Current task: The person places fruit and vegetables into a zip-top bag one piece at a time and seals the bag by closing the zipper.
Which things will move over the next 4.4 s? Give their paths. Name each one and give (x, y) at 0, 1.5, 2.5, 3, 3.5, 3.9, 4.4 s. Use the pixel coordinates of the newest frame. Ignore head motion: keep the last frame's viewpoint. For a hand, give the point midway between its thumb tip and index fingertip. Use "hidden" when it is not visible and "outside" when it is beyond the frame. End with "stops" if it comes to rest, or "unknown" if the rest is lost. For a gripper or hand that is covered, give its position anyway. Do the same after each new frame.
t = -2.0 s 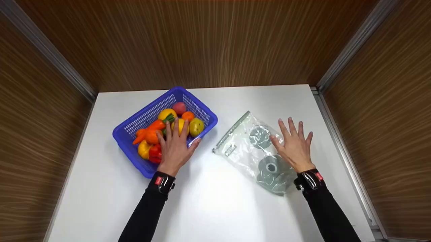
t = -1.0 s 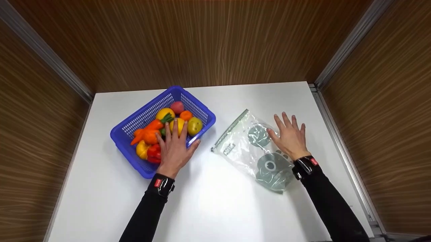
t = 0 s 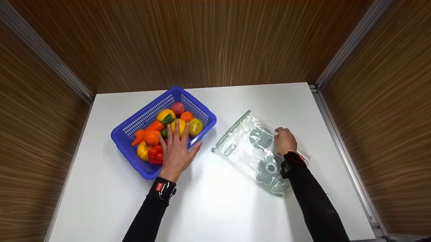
clear zip-top bag: (259, 152) (255, 143) (251, 146) (264, 140) (255, 139) (253, 134) (254, 144)
left hand: (198, 131) (213, 124) (232, 136) (241, 136) (227, 133) (217, 129) (223, 135)
right hand: (280, 131) (286, 133) (266, 126) (247, 130) (264, 126) (278, 117) (268, 125)

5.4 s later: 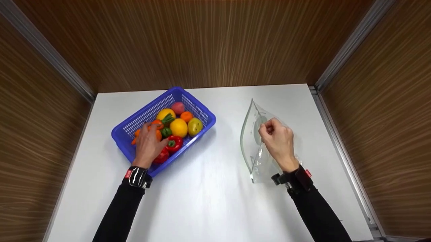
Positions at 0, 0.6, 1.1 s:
small orange bell pepper: (157, 136) (156, 135) (162, 127)
left hand: (168, 130) (159, 132) (166, 126)

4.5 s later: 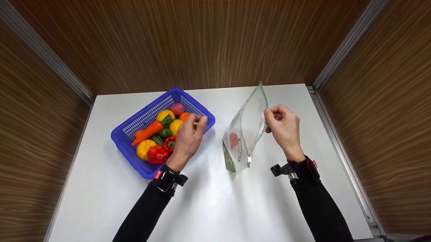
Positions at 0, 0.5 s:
clear zip-top bag: (244, 130) (258, 131)
small orange bell pepper: (233, 140) (259, 144)
left hand: (208, 119) (180, 123)

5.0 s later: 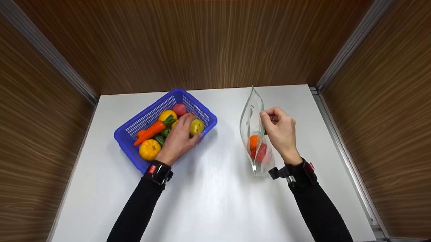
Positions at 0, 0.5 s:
left hand: (202, 124) (188, 132)

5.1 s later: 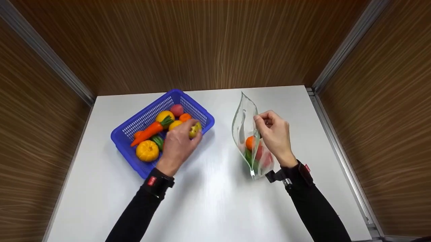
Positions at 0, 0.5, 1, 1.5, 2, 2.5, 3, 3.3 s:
red bell pepper with green stem: (172, 145) (172, 145) (172, 145) (174, 145) (174, 144) (171, 143) (170, 133) (174, 128)
left hand: (204, 126) (180, 133) (177, 140) (181, 143) (182, 143) (180, 140) (177, 130) (180, 127)

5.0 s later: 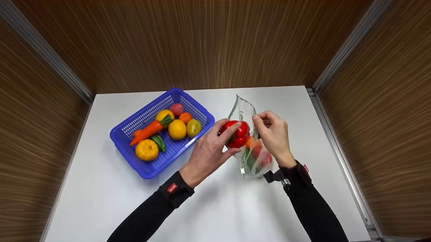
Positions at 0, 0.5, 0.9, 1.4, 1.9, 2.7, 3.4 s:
clear zip-top bag: (251, 140) (248, 143) (245, 143) (244, 139) (239, 133) stops
small orange bell pepper: (251, 142) (248, 141) (250, 140) (247, 141) (238, 140) (242, 138) (243, 139)
red bell pepper: (263, 155) (265, 154) (266, 153) (256, 159) (236, 160) (241, 157) (242, 158)
red bell pepper with green stem: (236, 134) (241, 154) (242, 152) (237, 146) (228, 144) (229, 141) (231, 141)
left hand: (245, 136) (242, 135) (224, 153) (230, 134) (229, 118) (224, 117) (185, 118)
right hand: (258, 117) (259, 116) (262, 115) (263, 123) (268, 122) (270, 113) (268, 116)

